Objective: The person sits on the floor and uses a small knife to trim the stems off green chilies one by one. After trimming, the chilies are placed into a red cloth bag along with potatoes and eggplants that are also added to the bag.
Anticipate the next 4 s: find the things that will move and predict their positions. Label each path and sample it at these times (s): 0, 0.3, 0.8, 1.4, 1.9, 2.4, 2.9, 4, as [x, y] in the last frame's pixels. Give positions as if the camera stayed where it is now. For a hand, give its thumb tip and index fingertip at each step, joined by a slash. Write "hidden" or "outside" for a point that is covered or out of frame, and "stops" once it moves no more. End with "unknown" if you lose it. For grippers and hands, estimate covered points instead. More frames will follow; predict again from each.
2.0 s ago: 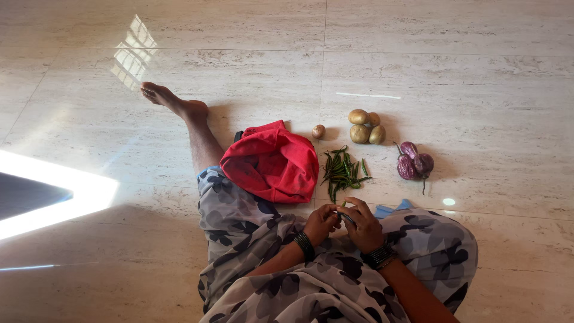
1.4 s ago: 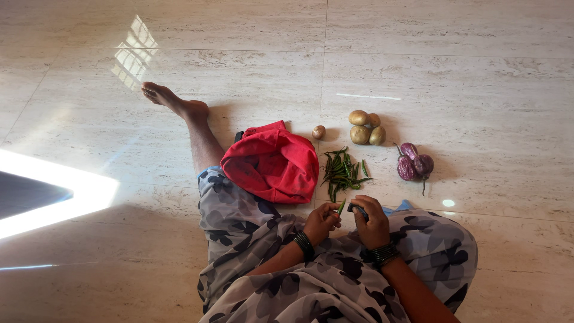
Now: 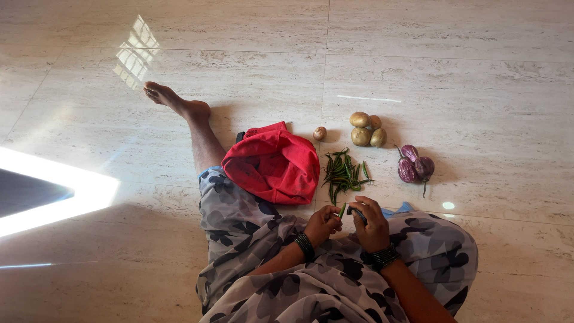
right hand: [354, 212]/[353, 203] [347, 217]/[345, 207] [354, 212]/[352, 203] [360, 207]/[359, 200] [352, 213]/[350, 205] [348, 216]/[346, 206] [365, 204]/[363, 198] [344, 220]/[341, 211]

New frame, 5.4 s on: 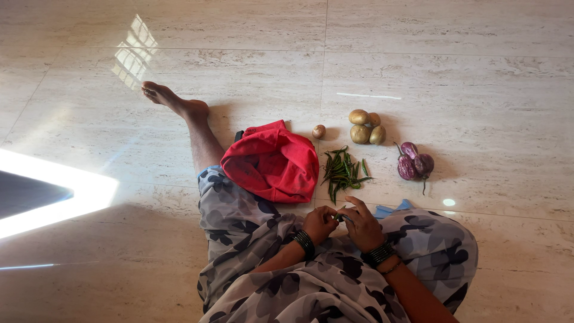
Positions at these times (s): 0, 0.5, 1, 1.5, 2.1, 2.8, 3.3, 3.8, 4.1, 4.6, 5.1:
small dark blue cloth: [344, 219] [356, 214] [354, 215] [344, 218] [350, 219] [372, 210] [377, 216] [374, 216] [376, 217] [374, 215] [375, 210]
green chili: [335, 217] [340, 213] [341, 215] [337, 217] [337, 218] [346, 201] [337, 166] hidden hidden hidden hidden
left hand: [336, 222]/[334, 215] [337, 223]/[335, 216] [339, 225]/[336, 217] [338, 224]/[333, 216] [340, 225]/[335, 218] [346, 210]/[339, 204] [342, 168]/[335, 166] [261, 167]/[262, 168] [260, 167]/[261, 162] [260, 164]/[260, 166] [260, 157]/[255, 159]
right hand: [344, 220]/[341, 210] [356, 214]/[352, 205] [353, 215]/[348, 206] [346, 218]/[342, 209] [343, 219]/[341, 212] [368, 203]/[368, 197] [373, 207]/[374, 202] [369, 210]/[369, 205] [370, 210]/[370, 206] [368, 207]/[369, 203] [370, 203]/[369, 198]

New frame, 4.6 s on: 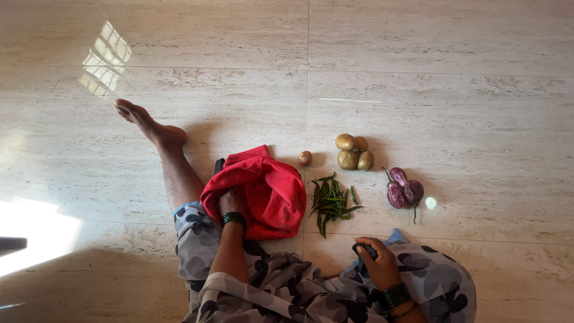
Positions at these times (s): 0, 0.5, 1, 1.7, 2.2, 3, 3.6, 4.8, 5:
small dark blue cloth: [364, 255] [366, 252] [380, 254] [367, 272] [363, 275] [369, 260] [377, 251] [358, 251] [370, 243]
green chili: hidden [234, 194] [341, 207] [345, 243] [349, 267] [352, 252] [350, 246] [346, 246] [349, 241]
left hand: [237, 190]/[237, 191] [237, 192]/[232, 193] [332, 214]/[337, 204] [337, 238]/[339, 233] [348, 272]/[346, 263] [342, 256]/[344, 254] [343, 259]/[340, 252] [344, 254]/[345, 246] [343, 253]/[343, 244]
right hand: [358, 247]/[358, 240] [361, 244]/[359, 237] [375, 244]/[373, 232] [359, 270]/[355, 260] [354, 274]/[352, 265] [360, 259]/[358, 248] [369, 247]/[369, 238] [352, 249]/[350, 237] [364, 239]/[363, 230]

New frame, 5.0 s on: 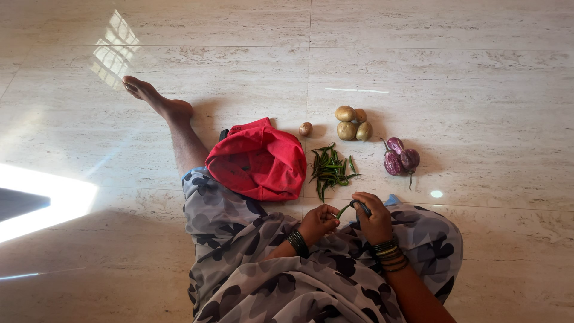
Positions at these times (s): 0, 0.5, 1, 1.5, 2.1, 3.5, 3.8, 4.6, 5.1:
small dark blue cloth: [361, 207] [351, 213] [344, 221] [361, 207] [355, 212] [347, 214] [353, 213] [352, 213] [372, 213]
green chili: [343, 211] [340, 214] [342, 215] [343, 215] [343, 218] [337, 209] [337, 209] [337, 215] [327, 176]
left hand: [337, 221]/[338, 214] [339, 222]/[340, 214] [339, 224]/[340, 211] [340, 226]/[342, 214] [339, 227]/[338, 219] [330, 213]/[333, 211] [328, 214]/[328, 211] [335, 218]/[335, 217] [329, 178]/[328, 178]
right hand: [355, 204]/[355, 195] [345, 210]/[343, 202] [336, 220]/[335, 211] [355, 204]/[358, 195] [349, 208]/[349, 202] [341, 212]/[340, 203] [345, 209]/[345, 204] [342, 213]/[344, 207] [364, 203]/[366, 201]

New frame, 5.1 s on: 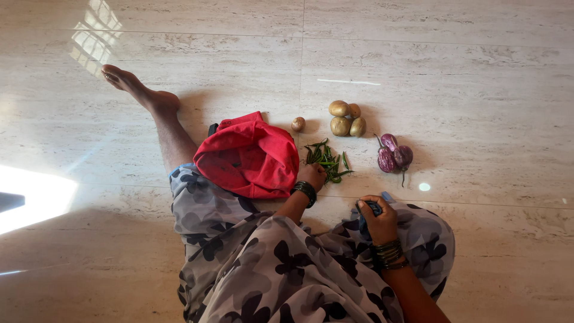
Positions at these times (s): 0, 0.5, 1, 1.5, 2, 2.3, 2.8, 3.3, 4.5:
red cloth bag: [247, 158] [251, 156] [232, 138] [188, 63] [169, 39] [252, 144] [262, 176] [260, 174] [268, 173]
small dark blue cloth: [368, 214] [368, 214] [383, 220] [410, 249] [455, 281] [449, 282] [431, 277] [419, 272] [417, 268]
left hand: [324, 173]/[322, 173] [294, 187]/[284, 155] [231, 160]/[229, 151] [158, 85]/[161, 62] [154, 47]/[165, 34] [267, 158]/[270, 148] [254, 167]/[249, 153] [256, 160]/[253, 148] [259, 149]/[255, 145]
right hand: [360, 203]/[361, 201] [361, 204]/[362, 202] [379, 207]/[379, 202] [411, 234]/[407, 228] [457, 262]/[447, 253] [450, 263]/[446, 255] [427, 263]/[423, 256] [418, 261]/[416, 255] [415, 258]/[412, 251]

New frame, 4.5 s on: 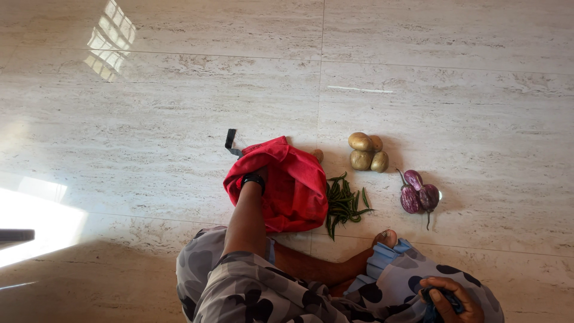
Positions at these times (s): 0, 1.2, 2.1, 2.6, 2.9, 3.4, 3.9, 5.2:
red cloth bag: [277, 186] [277, 181] [268, 176] [236, 183] [244, 181] stops
small dark blue cloth: [436, 301] [434, 299] [444, 301] [436, 300] [444, 295] [383, 240] [356, 231] [353, 233]
green chili: hidden hidden hidden hidden [263, 168] [342, 205] [343, 218] [338, 215]
left hand: [269, 160]/[265, 155] [267, 162]/[262, 160] [305, 189]/[302, 182] [266, 177]/[252, 161] [270, 172]/[265, 168] [333, 213]/[336, 199] [342, 225]/[349, 214] [335, 220]/[336, 217]
right hand: [434, 290]/[431, 282] [431, 287]/[428, 278] [436, 291]/[432, 279] [429, 288]/[425, 279] [437, 282]/[436, 272] [374, 228]/[377, 221] [351, 232]/[350, 221] [349, 231]/[347, 223]

